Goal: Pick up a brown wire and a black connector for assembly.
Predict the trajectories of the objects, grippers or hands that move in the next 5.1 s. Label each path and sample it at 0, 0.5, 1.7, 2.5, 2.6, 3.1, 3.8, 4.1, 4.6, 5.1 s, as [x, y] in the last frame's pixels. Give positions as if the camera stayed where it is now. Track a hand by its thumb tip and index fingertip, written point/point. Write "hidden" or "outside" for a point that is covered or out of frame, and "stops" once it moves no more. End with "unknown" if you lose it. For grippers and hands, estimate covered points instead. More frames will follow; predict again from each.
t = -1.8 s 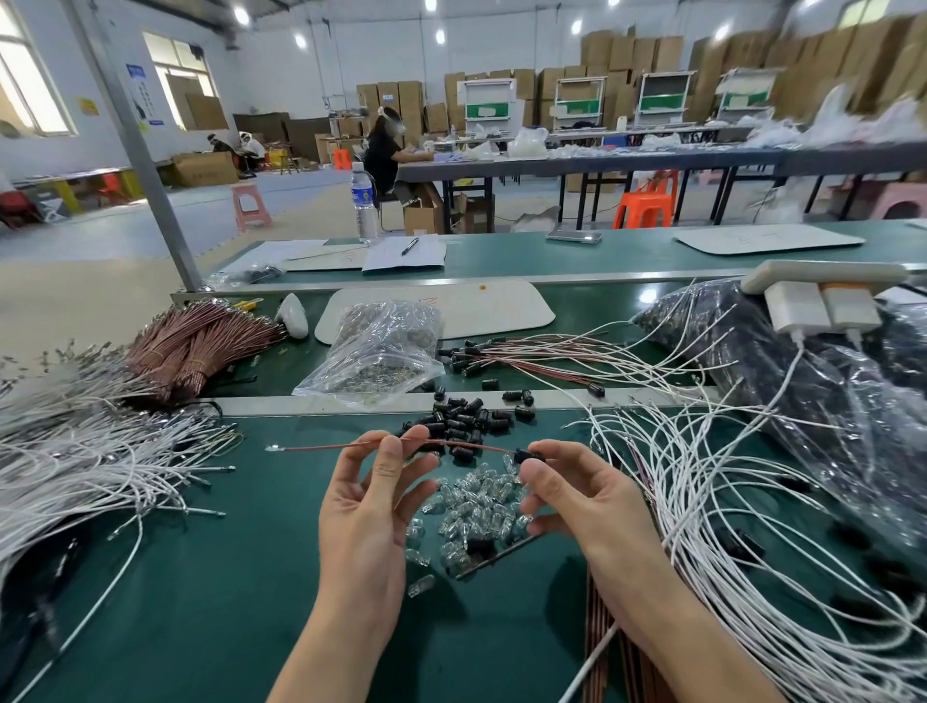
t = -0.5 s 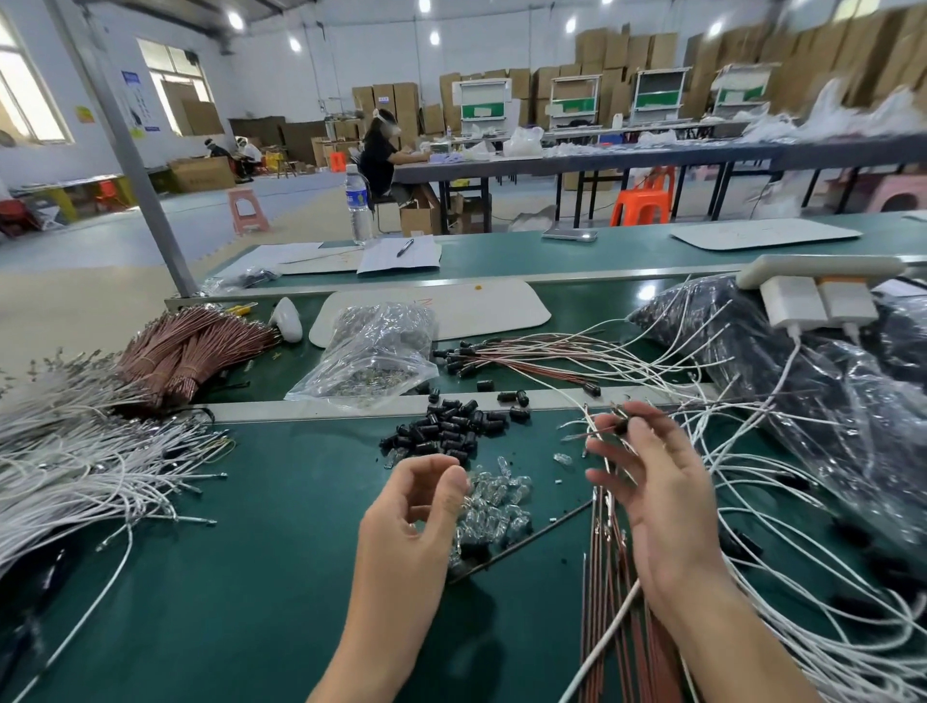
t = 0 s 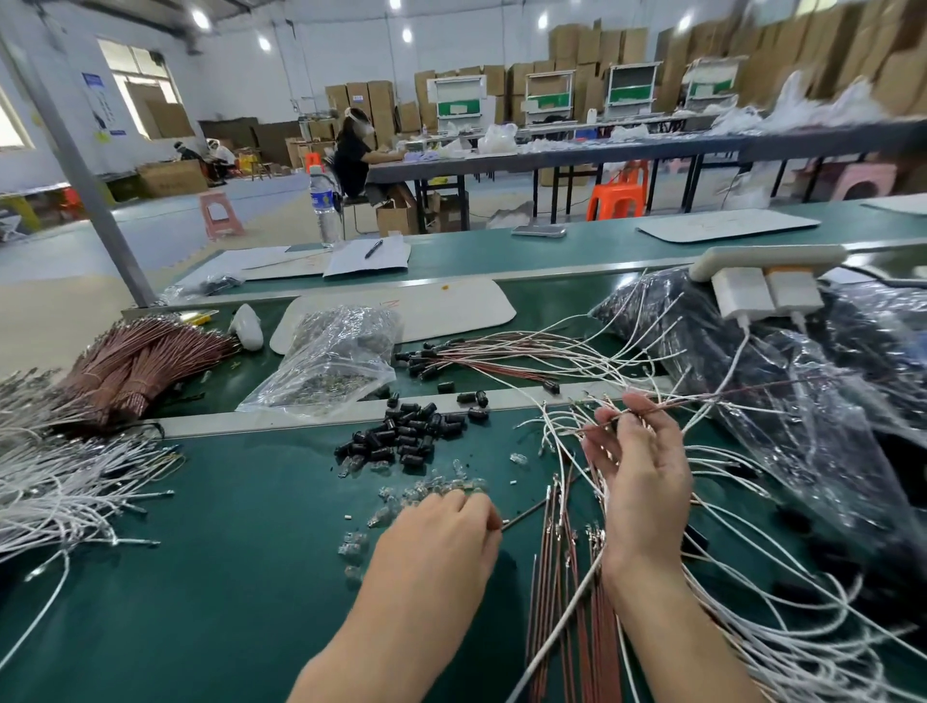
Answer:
brown wire: [731, 390] [743, 394] [732, 390] [704, 383] [701, 382] [685, 378] [688, 372] [684, 385] [743, 387] [705, 398]
black connector: [618, 423] [635, 417] [621, 421] [592, 422] [593, 423] [597, 422] [596, 420] [603, 420] [641, 420] [626, 415]
white wire: hidden hidden [489, 380] [459, 425] hidden hidden hidden hidden hidden hidden
bundle of wires with connectors: [514, 355] [514, 355] [514, 355] [514, 355] [514, 355] [514, 355] [527, 345] [510, 328] [494, 332] [494, 332]
left hand: [508, 514]/[505, 510] [550, 497]/[534, 506] [468, 385]/[467, 397] [416, 434]/[434, 434] [461, 398]/[486, 396] [511, 93]/[516, 163] [457, 346]/[440, 351] [457, 349]/[457, 315] [557, 440]/[582, 435] [299, 340]/[311, 330]
right hand: [625, 417]/[621, 397] [645, 417]/[638, 392] [629, 421]/[621, 396] [587, 423]/[572, 405] [592, 423]/[576, 401] [595, 429]/[583, 407] [590, 428]/[582, 403] [601, 426]/[593, 404] [646, 419]/[638, 393] [625, 415]/[613, 393]

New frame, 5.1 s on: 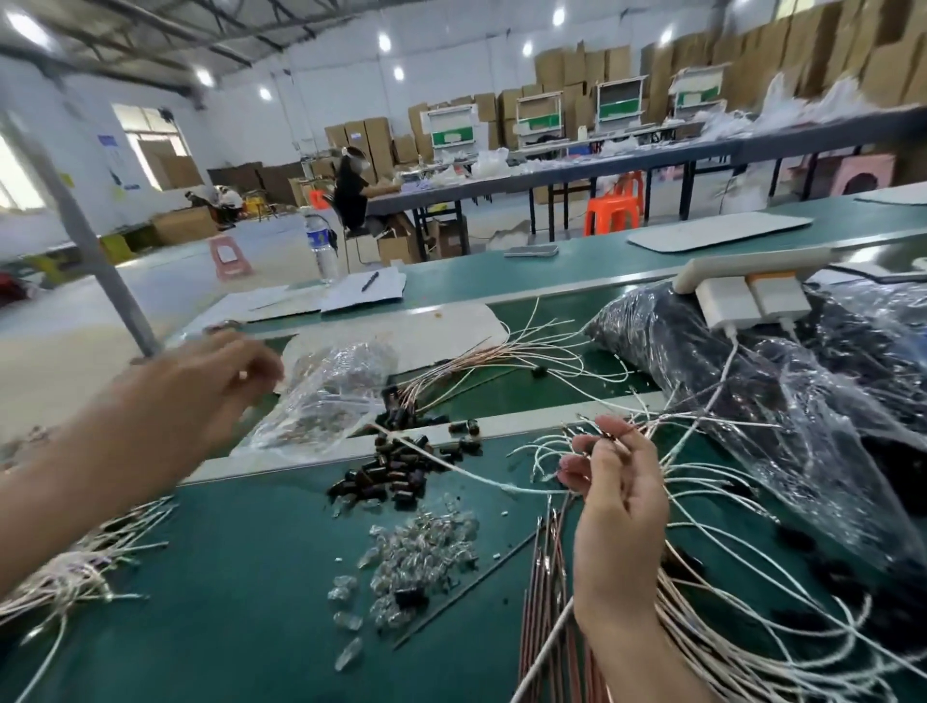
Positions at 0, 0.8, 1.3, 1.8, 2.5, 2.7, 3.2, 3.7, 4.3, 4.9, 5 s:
brown wire: [681, 420] [595, 427] [550, 431] [546, 423] [522, 444] [521, 443] [518, 445] [509, 464] [498, 463] [491, 466] [489, 465]
black connector: [603, 442] [543, 462] [515, 470] [509, 472] [480, 491] [480, 490] [481, 491] [476, 491] [460, 504] [450, 512] [449, 512]
white wire: [471, 474] [331, 573] [318, 563] [316, 566] [305, 571] [301, 569] [292, 573] [294, 589] [286, 591] [273, 579] [272, 583]
left hand: [269, 388]/[280, 377] [449, 589]/[446, 575] [427, 557]/[436, 548] [420, 560]/[435, 551] [409, 556]/[403, 564] [408, 554]/[401, 562] [410, 557]/[400, 563] [419, 561]/[402, 575] [420, 557]/[429, 549] [408, 551]/[393, 564] [409, 549]/[387, 570]
right hand: [604, 442]/[588, 420] [554, 460]/[540, 437] [523, 469]/[500, 449] [515, 473]/[492, 449] [486, 489]/[467, 468] [487, 489]/[467, 471] [487, 489]/[468, 474] [483, 494]/[461, 475] [466, 505]/[443, 487] [455, 510]/[432, 495] [458, 510]/[434, 494]

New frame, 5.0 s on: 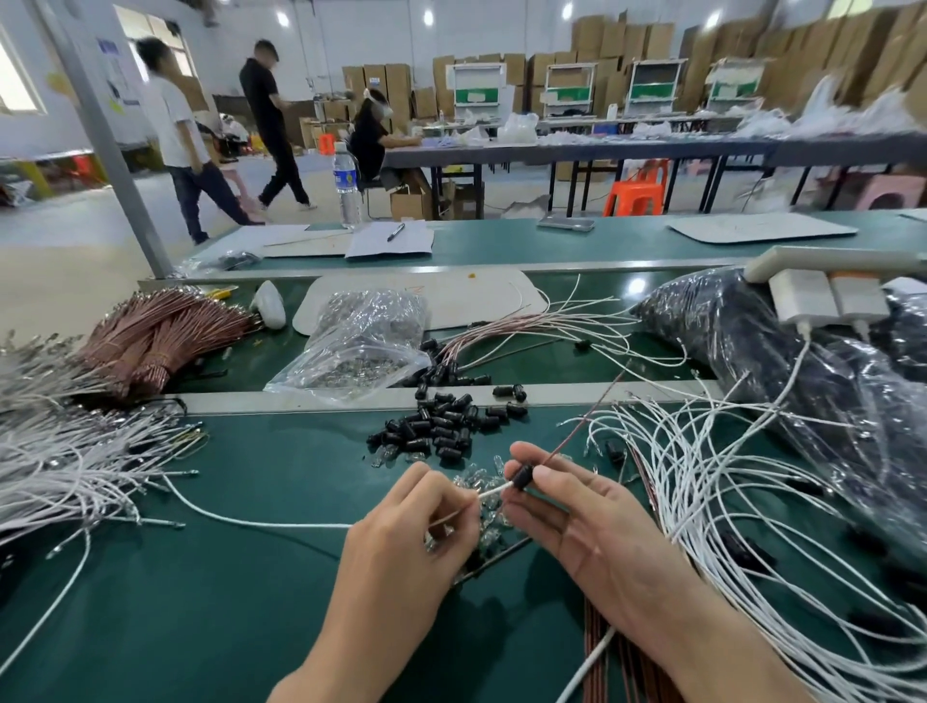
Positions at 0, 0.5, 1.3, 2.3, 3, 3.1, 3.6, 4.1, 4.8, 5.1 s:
brown wire: [571, 432] [572, 438] [600, 463] [579, 474] [509, 443] [501, 434] [539, 414] [598, 460] [598, 444] [571, 451]
black connector: [523, 475] [520, 473] [515, 488] [498, 496] [418, 459] [400, 455] [430, 457] [487, 488] [508, 472] [534, 463]
white wire: [336, 526] [341, 533] [322, 539] [333, 542] [547, 432] [554, 427] [585, 407] [627, 460] [627, 444] [615, 440]
left hand: [475, 508]/[459, 526] [498, 509]/[479, 525] [477, 501]/[484, 504] [505, 514]/[496, 483] [412, 479]/[417, 450] [392, 474]/[397, 449] [431, 482]/[439, 462] [475, 508]/[485, 472] [478, 503]/[482, 495] [489, 508]/[489, 508]
right hand: [534, 473]/[506, 454] [532, 480]/[506, 454] [528, 504]/[501, 469] [511, 506]/[499, 489] [696, 409]/[683, 407] [749, 404]/[733, 401] [544, 457]/[518, 433] [549, 451]/[534, 434] [559, 466]/[531, 446] [527, 477]/[512, 451]

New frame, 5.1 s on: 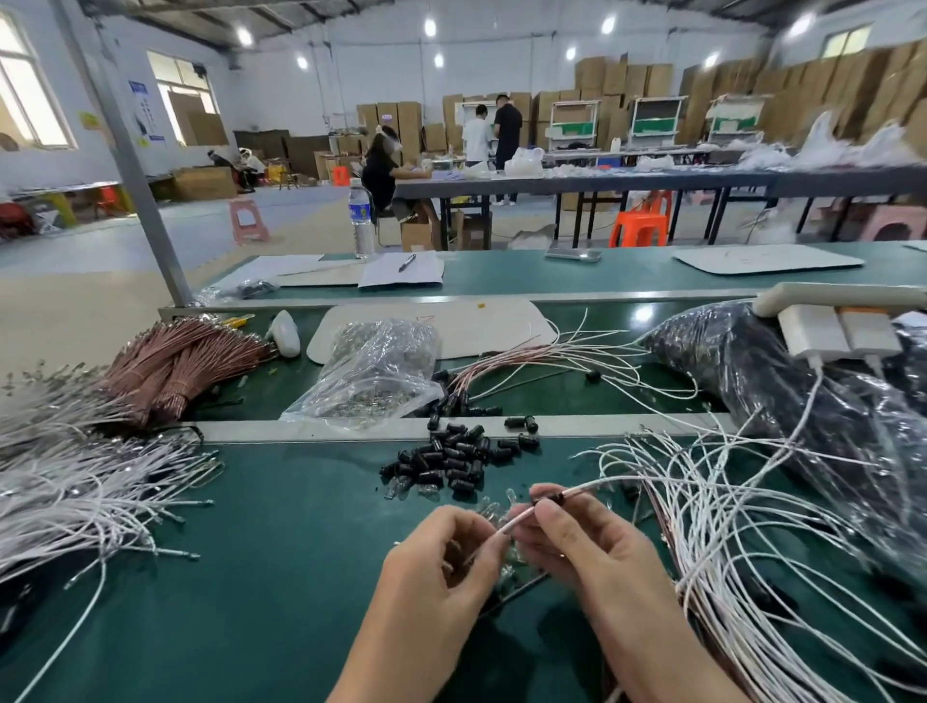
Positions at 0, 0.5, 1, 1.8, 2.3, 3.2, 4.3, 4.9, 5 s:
brown wire: [587, 488] [578, 485] [589, 494] [611, 488] [615, 489] [609, 496] [609, 506] [643, 498] [643, 497]
black connector: [549, 500] [574, 485] [529, 516] [550, 507] [554, 506] [543, 520] [545, 521] [578, 501] [579, 499]
white wire: [630, 478] [634, 468] [653, 477] [673, 470] [677, 469] [671, 471] [666, 472] [678, 463] [678, 463]
left hand: [504, 545]/[505, 546] [510, 548]/[498, 562] [500, 541]/[499, 556] [493, 547]/[506, 537] [476, 528]/[490, 545] [488, 540]/[488, 559] [493, 537]/[497, 555] [414, 562]/[418, 535] [412, 558]/[418, 535]
right hand: [543, 515]/[527, 488] [568, 496]/[550, 484] [516, 529]/[507, 498] [532, 525]/[533, 497] [531, 526]/[533, 500] [509, 533]/[523, 514] [503, 533]/[487, 525] [546, 510]/[522, 511] [547, 510]/[523, 511]

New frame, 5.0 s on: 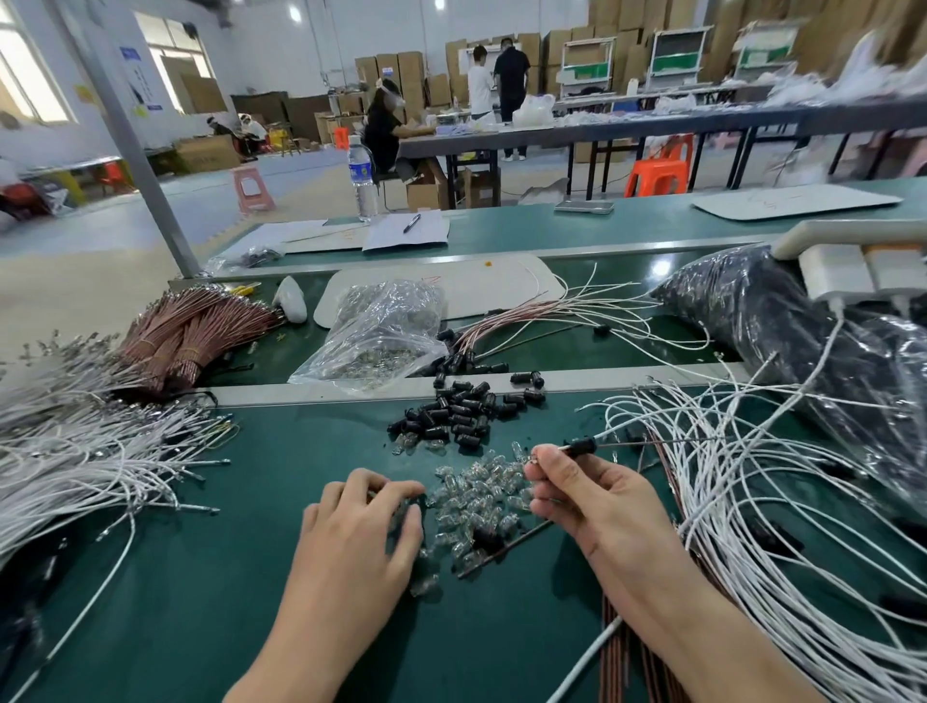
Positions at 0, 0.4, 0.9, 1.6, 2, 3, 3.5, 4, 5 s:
brown wire: [645, 442] [643, 444] [645, 447] [627, 454] [623, 455] [625, 461] [622, 462] [622, 462] [606, 457]
black connector: [579, 446] [581, 448] [578, 450] [570, 453] [569, 454] [566, 463] [562, 468] [556, 469] [511, 474]
white wire: [681, 407] [678, 414] [681, 416] [667, 423] [663, 423] [666, 431] [666, 432] [663, 430] [648, 419]
clear plastic insert: [416, 502] [404, 502] [458, 481] [509, 471] [508, 470] [509, 473] [503, 485] [505, 486] [495, 479]
left hand: [419, 507]/[425, 486] [398, 500]/[401, 487] [453, 475]/[458, 477] [503, 484]/[504, 466] [500, 482]/[503, 467] [507, 489]/[510, 475] [513, 496]/[515, 471] [506, 496]/[510, 480] [497, 492]/[496, 471]
right hand: [548, 457]/[524, 460] [550, 456]/[524, 457] [542, 457]/[521, 458] [535, 461]/[515, 464] [533, 465]/[513, 467] [528, 471]/[508, 476] [521, 474]/[502, 479] [515, 476]/[494, 481] [524, 458]/[487, 465]

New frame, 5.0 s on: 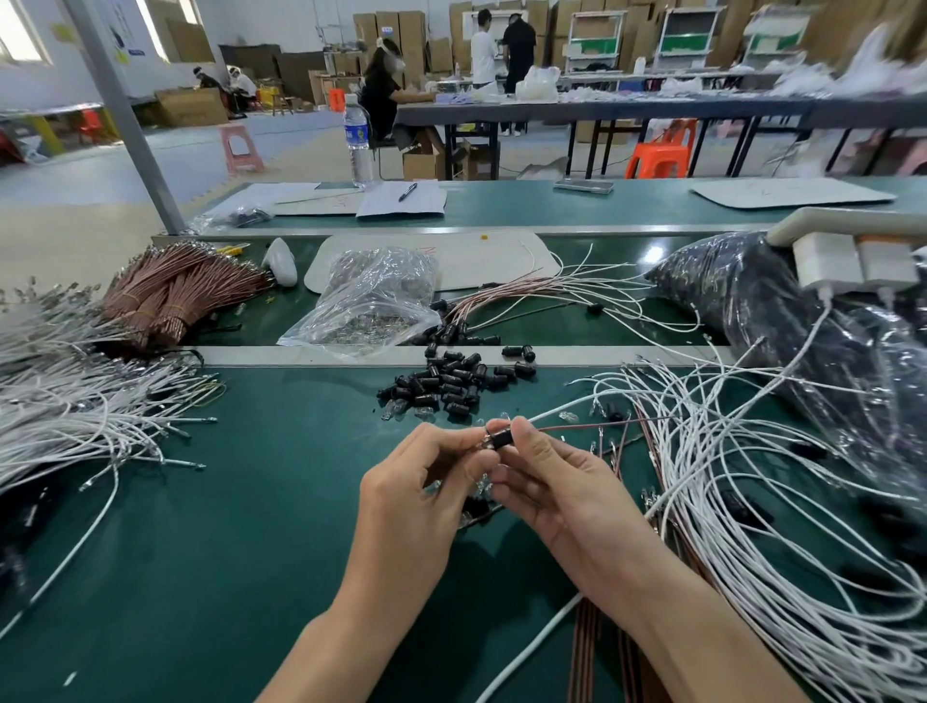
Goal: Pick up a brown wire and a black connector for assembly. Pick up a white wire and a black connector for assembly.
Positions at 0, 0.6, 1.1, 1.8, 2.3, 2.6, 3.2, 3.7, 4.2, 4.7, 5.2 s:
brown wire: [594, 425] [595, 434] [568, 436] [512, 414] [518, 311] [537, 274] hidden hidden hidden hidden hidden
black connector: [501, 438] [490, 435] [457, 454] [375, 418] [344, 352] hidden hidden hidden hidden hidden hidden
white wire: [637, 388] [640, 412] [620, 428] [590, 414] [682, 276] [619, 263] hidden hidden hidden hidden hidden
brown wire: hidden hidden hidden hidden hidden hidden hidden hidden hidden [357, 323] [343, 396]
left hand: [486, 455]/[486, 435] [490, 445]/[486, 428] [479, 455]/[481, 455] [396, 404]/[406, 409] [348, 330]/[365, 329] [472, 247]/[436, 241] [505, 478]/[522, 454] [524, 434]/[518, 433] [515, 427]/[511, 421] [283, 327]/[310, 324] [367, 393]/[370, 392]
right hand: [515, 422]/[477, 428] [522, 425]/[509, 413] [509, 430]/[487, 437] [562, 403]/[543, 402] [676, 260]/[640, 264] [631, 242]/[633, 258] [642, 371]/[622, 349] [661, 386]/[653, 354] [643, 363]/[639, 333] [518, 380]/[501, 377] [467, 375]/[471, 366]

